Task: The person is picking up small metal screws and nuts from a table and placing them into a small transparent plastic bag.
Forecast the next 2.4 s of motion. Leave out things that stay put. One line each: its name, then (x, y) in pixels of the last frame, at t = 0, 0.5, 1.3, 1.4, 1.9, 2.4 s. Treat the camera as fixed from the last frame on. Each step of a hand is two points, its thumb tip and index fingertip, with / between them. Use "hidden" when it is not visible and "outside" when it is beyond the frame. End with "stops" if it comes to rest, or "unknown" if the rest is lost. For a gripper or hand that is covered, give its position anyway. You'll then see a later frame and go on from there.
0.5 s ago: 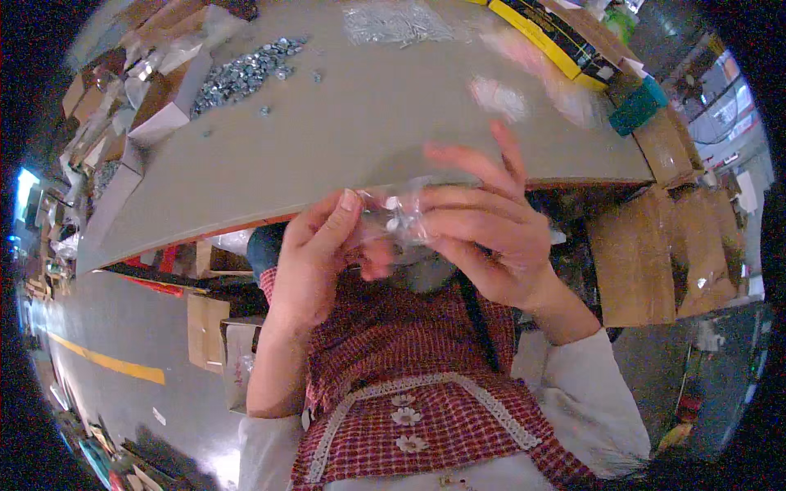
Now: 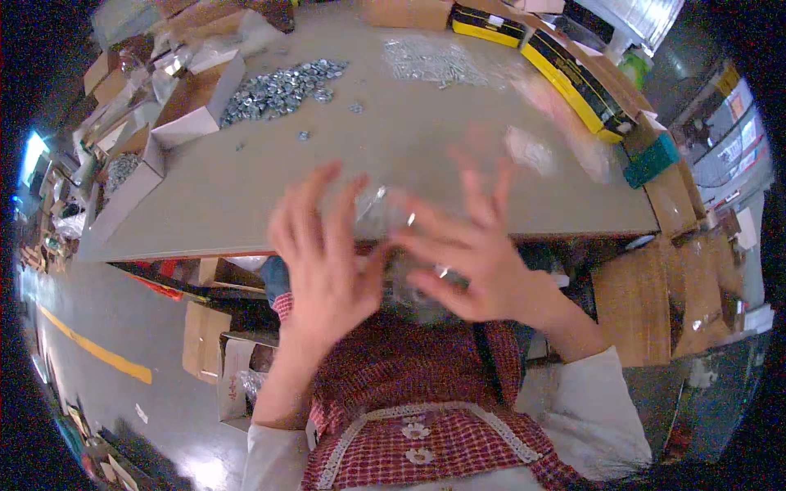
small transparent plastic bag: (391, 218) (377, 292) (441, 289) stops
small metal nut: (356, 108) (356, 108) (431, 303) (429, 300) stops
few silver screws: hidden hidden hidden hidden (442, 71) (426, 111)
left hand: (361, 245)/(358, 192) (381, 297)/(366, 288) (462, 304)/(449, 285) (461, 304)/(449, 284) (457, 300)/(436, 292) (453, 297)/(437, 285)
right hand: (421, 275)/(404, 247) (349, 90)/(349, 81) (427, 269)/(401, 241) (441, 280)/(414, 246) (414, 83)/(440, 63) (415, 168)/(425, 123)

